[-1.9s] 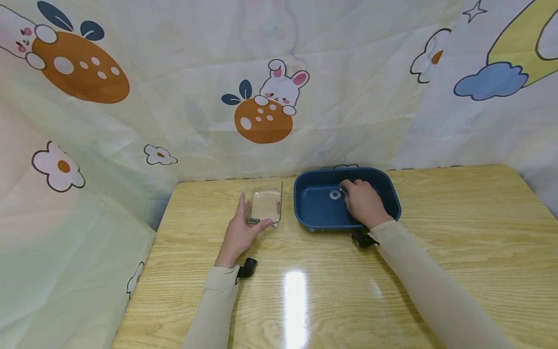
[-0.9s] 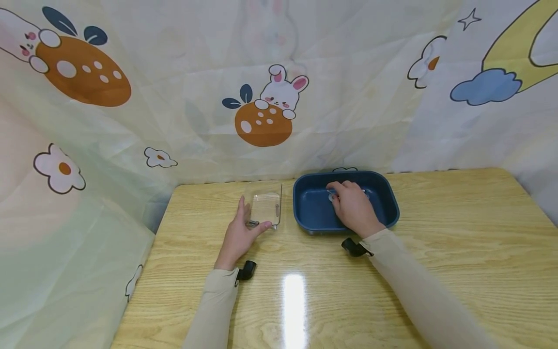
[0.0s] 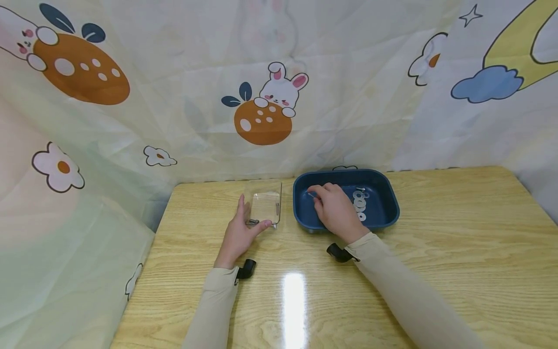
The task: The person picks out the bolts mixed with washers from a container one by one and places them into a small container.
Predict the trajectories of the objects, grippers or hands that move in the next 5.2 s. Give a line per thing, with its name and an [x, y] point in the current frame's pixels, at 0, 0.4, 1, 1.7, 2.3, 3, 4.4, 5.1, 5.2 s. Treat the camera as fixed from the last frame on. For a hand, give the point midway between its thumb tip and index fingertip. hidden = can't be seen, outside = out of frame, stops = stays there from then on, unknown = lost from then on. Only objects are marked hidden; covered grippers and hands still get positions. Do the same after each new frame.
small metal bolt: [311, 194] [303, 194] [283, 201] [271, 204] [268, 208] [268, 211] [271, 207] stops
right hand: [313, 195] [304, 196] [283, 202] [272, 206] [269, 210] [270, 212] [307, 199] [331, 193] [333, 192]

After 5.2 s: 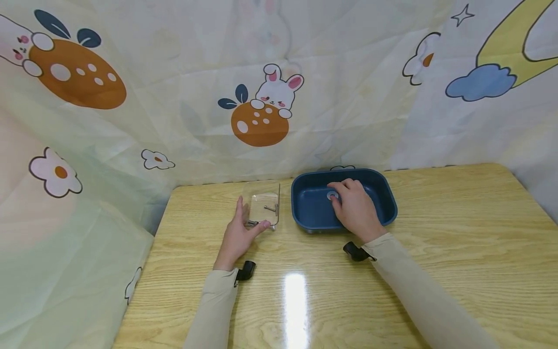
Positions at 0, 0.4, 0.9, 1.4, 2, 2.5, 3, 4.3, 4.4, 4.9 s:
small metal bolt: hidden hidden hidden hidden hidden hidden [355, 193] [344, 191] [342, 191] [333, 192]
right hand: [331, 192] [344, 188] [353, 188] [357, 190] [361, 191] [360, 194] [361, 194] [345, 190] [343, 190] [333, 192]

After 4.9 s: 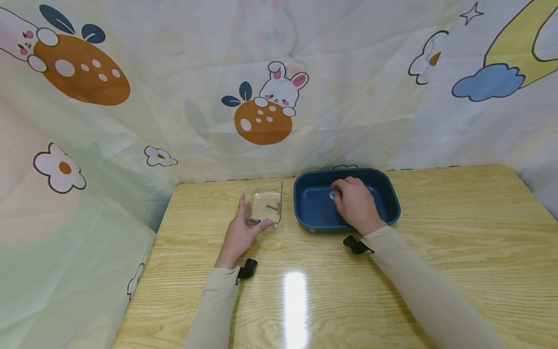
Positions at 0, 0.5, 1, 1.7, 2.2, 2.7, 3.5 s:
small metal bolt: [336, 191] [330, 192] [320, 193] [300, 199] [286, 203] [275, 206] [273, 211]
right hand: [336, 191] [329, 192] [318, 193] [298, 199] [284, 203] [272, 207] [272, 211]

